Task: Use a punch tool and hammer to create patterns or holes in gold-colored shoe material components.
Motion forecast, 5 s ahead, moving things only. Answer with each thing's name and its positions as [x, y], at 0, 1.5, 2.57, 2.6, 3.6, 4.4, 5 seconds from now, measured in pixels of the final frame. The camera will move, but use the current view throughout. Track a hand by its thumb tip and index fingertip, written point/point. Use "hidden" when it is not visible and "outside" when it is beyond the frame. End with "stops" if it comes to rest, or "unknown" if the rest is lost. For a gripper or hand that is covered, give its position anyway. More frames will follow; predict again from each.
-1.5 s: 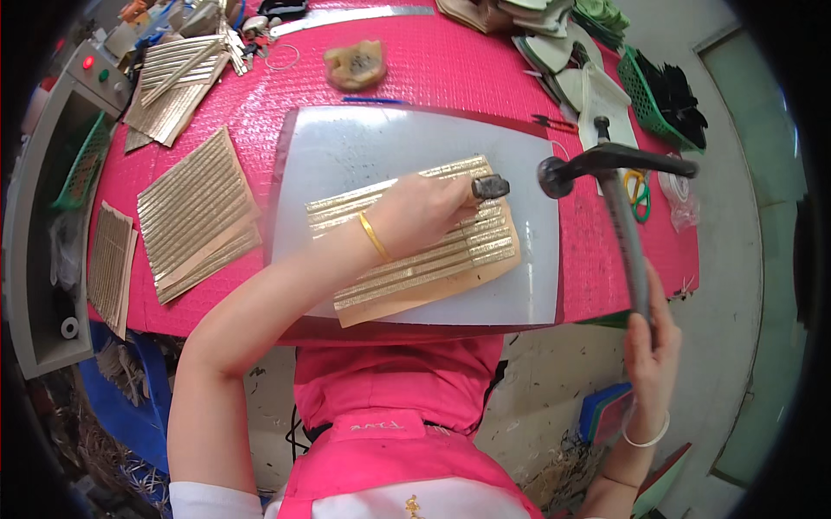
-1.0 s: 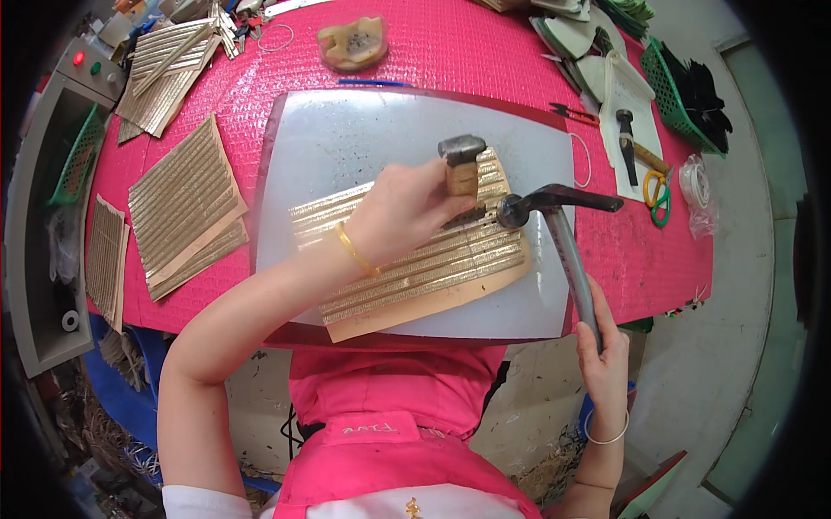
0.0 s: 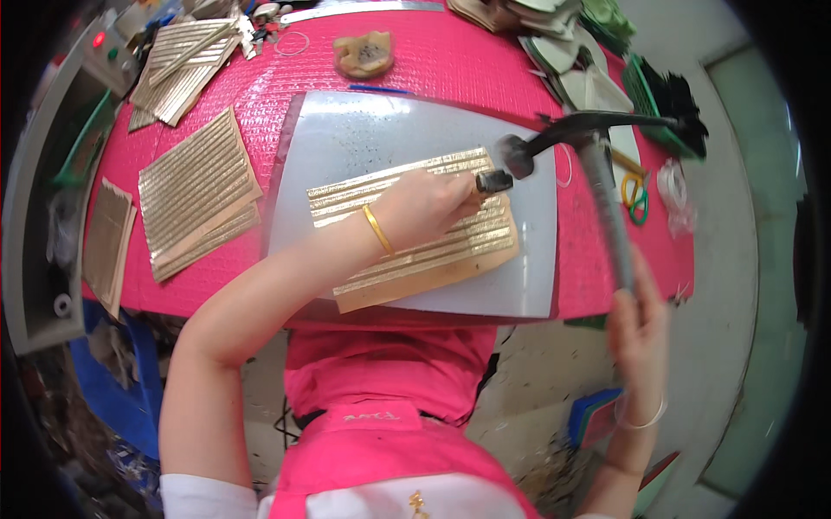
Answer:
hammer with gray handle: [604, 188] hidden [557, 260] [558, 261] [610, 266] [561, 265] hidden
toothed metal punch with tan-wrapped grip: [488, 184] [496, 190] [476, 194] [477, 195] [498, 219] [480, 211] [499, 215]
left hand: [477, 210]/[464, 195] [479, 219]/[465, 203] [479, 220]/[455, 208] [479, 221]/[455, 210] [484, 239]/[470, 227] [482, 235]/[462, 221] [489, 242]/[476, 228]

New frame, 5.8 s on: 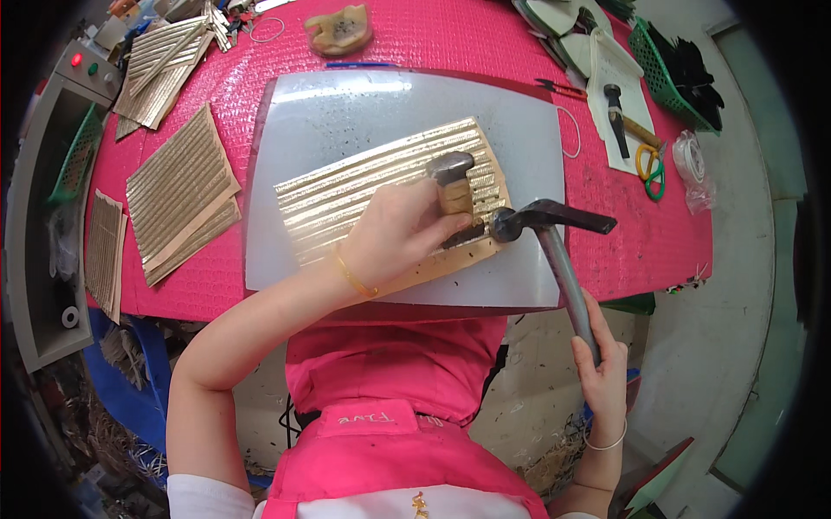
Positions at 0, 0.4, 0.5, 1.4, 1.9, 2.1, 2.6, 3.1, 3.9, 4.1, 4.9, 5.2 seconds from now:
hammer with gray handle: [558, 259] [562, 263] [563, 264] [599, 266] [615, 254] [610, 261] stops
toothed metal punch with tan-wrapped grip: [454, 197] [466, 199] [469, 200] [501, 219] [232, 232] [224, 330] [203, 357] [304, 345] [323, 306] [295, 305] [369, 186] [342, 191]
gold ribbed sheet: [393, 204] [393, 204] [393, 204] [393, 204] [393, 204] [393, 204] [490, 254] [687, 340] [704, 254] [692, 251] [678, 392] [650, 377]
left hand: [464, 223]/[442, 210] [468, 228]/[442, 216] [472, 228]/[441, 220] [480, 245]/[471, 231] [227, 248]/[233, 227] [232, 348]/[235, 332] [211, 367]/[207, 350] [317, 368]/[317, 360] [346, 323]/[328, 313] [313, 318]/[307, 303] [378, 198]/[366, 194] [353, 195]/[345, 190]
right hand: [576, 340]/[586, 293] [575, 340]/[584, 295] [576, 340]/[585, 295] [610, 361]/[625, 313] [621, 313]/[634, 289] [619, 279]/[624, 254] [583, 322]/[585, 311] [702, 368]/[702, 366] [689, 228]/[700, 231] [689, 263]/[692, 279] [685, 391]/[681, 391] [662, 394]/[661, 395]

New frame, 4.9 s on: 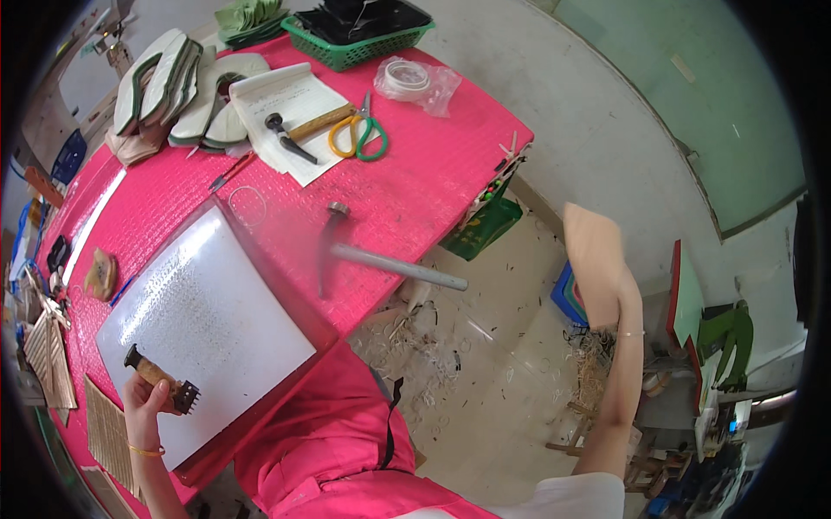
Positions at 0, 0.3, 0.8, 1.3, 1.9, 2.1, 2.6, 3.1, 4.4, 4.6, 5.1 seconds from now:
hammer with gray handle: [377, 262] [377, 262] [377, 262] [377, 262] [377, 262] [377, 262] [377, 262] [377, 262] [377, 262] [377, 262] [422, 243]
toothed metal punch with tan-wrapped grip: [158, 378] [153, 389] [153, 392] [145, 413] [144, 411] [145, 415] [142, 426] [140, 508] [77, 258] [105, 247] [126, 252]
gold ribbed sheet: [593, 263] [548, 283] [528, 101] [488, 132] stops
gold ribbed sheet: [108, 435] [108, 435] [108, 435] [108, 435] [108, 435] [108, 435] [108, 435] [108, 435] [196, 356] stops
white tape rolls in clear plastic bag: [415, 83] [415, 83] [415, 83] [411, 79] [383, 65] [379, 67] [361, 69] [362, 77] stops
left hand: [164, 382]/[165, 380] [157, 388]/[158, 385] [155, 395]/[154, 394] [149, 414]/[146, 411] [145, 410]/[146, 412] [145, 416]/[146, 417] [145, 423]/[141, 421] [141, 506]/[141, 501] [86, 260]/[86, 260] [107, 252]/[102, 255] [128, 264]/[127, 265]
right hand: [601, 255]/[597, 258] [577, 282]/[578, 282] [557, 123]/[549, 122] [432, 107]/[446, 81] [395, 85]/[401, 66] [386, 82]/[382, 74] [386, 77]/[385, 60] [115, 386]/[104, 359] [242, 336]/[217, 297] [284, 322]/[267, 294] [452, 279]/[453, 252]

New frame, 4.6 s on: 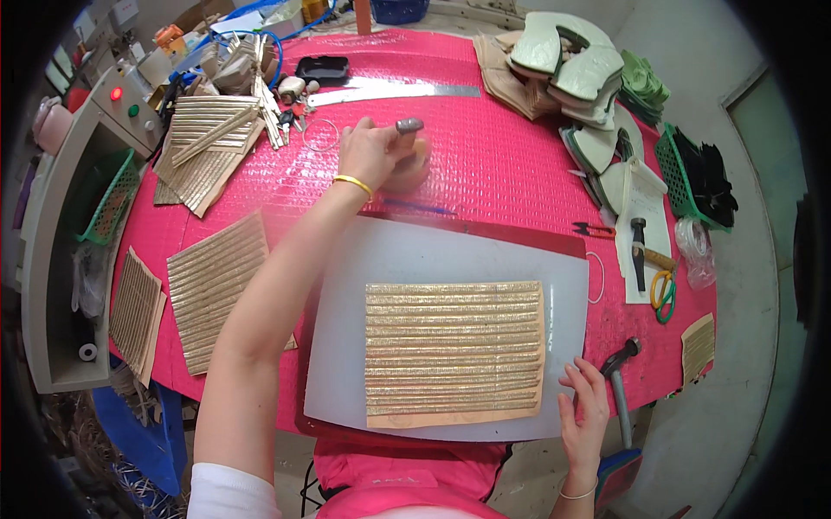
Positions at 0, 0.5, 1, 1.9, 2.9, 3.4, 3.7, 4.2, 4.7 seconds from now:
hammer with gray handle: [618, 388] [618, 386] [638, 382] [656, 276] [567, 345] [572, 347] [742, 386] [618, 328] [572, 350]
toothed metal punch with tan-wrapped grip: [405, 136] [495, 208] [505, 247] [507, 256] [506, 259] [514, 261] [518, 269] [520, 276] [509, 272]
left hand: [405, 144]/[392, 138] [493, 226]/[477, 217] [507, 269]/[496, 251] [497, 282]/[485, 264] [502, 280]/[497, 266] [507, 283]/[497, 270] [504, 291]/[496, 280] stops
right hand: [561, 399]/[569, 370] [617, 428]/[632, 412] [621, 428]/[626, 423] [669, 376]/[655, 374] [568, 415]/[576, 398] [571, 407]/[578, 406] [721, 406]/[700, 412] [614, 406]/[637, 354] [573, 412]/[587, 371]

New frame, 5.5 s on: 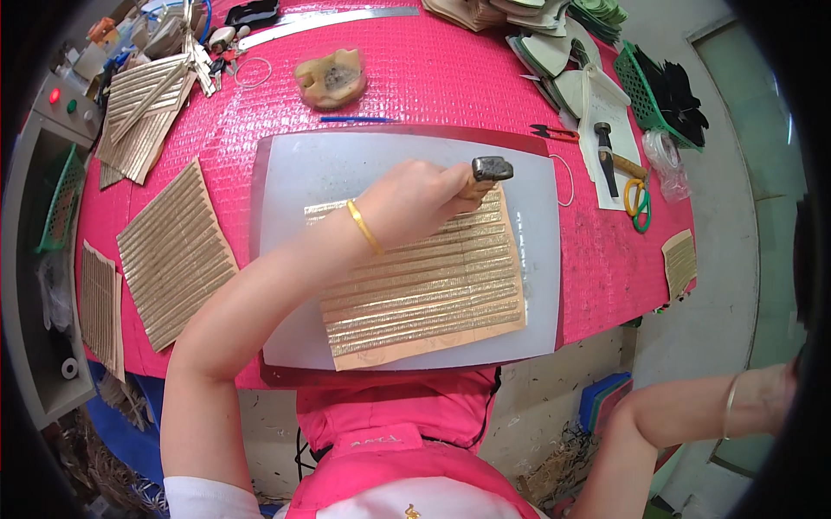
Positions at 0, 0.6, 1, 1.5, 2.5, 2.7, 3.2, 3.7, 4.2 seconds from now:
hammer with gray handle: [546, 263] [544, 268] [547, 270] hidden [551, 267] [551, 265] [770, 401] [555, 273] [557, 279]
toothed metal punch with tan-wrapped grip: [483, 179] [450, 134] [468, 176] [487, 186] [467, 189] [471, 191] [496, 199] [456, 175] [474, 203]
left hand: [470, 204]/[456, 185] [465, 160]/[459, 145] [470, 202]/[453, 187] [476, 212]/[459, 195] [468, 213]/[451, 203] [471, 215]/[451, 205] [483, 225]/[468, 209] [475, 204]/[463, 189] [479, 226]/[458, 217]

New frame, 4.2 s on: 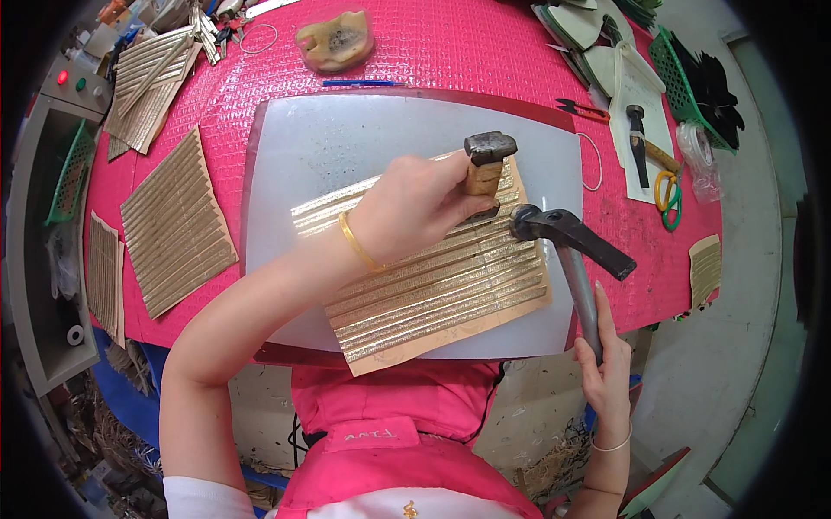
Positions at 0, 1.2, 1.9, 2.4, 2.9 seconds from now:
hammer with gray handle: [575, 272] [577, 270] [620, 259] [655, 253] [576, 272]
toothed metal punch with tan-wrapped grip: [483, 175] [470, 175] [482, 182] [496, 204] [471, 191]
left hand: [488, 202]/[463, 190] [480, 201]/[456, 184] [478, 215]/[446, 205] [478, 232]/[466, 215] [480, 223]/[458, 205]
right hand: [581, 340]/[597, 287] [584, 342]/[600, 290] [617, 350]/[640, 301] [653, 348]/[679, 275] [588, 339]/[600, 287]

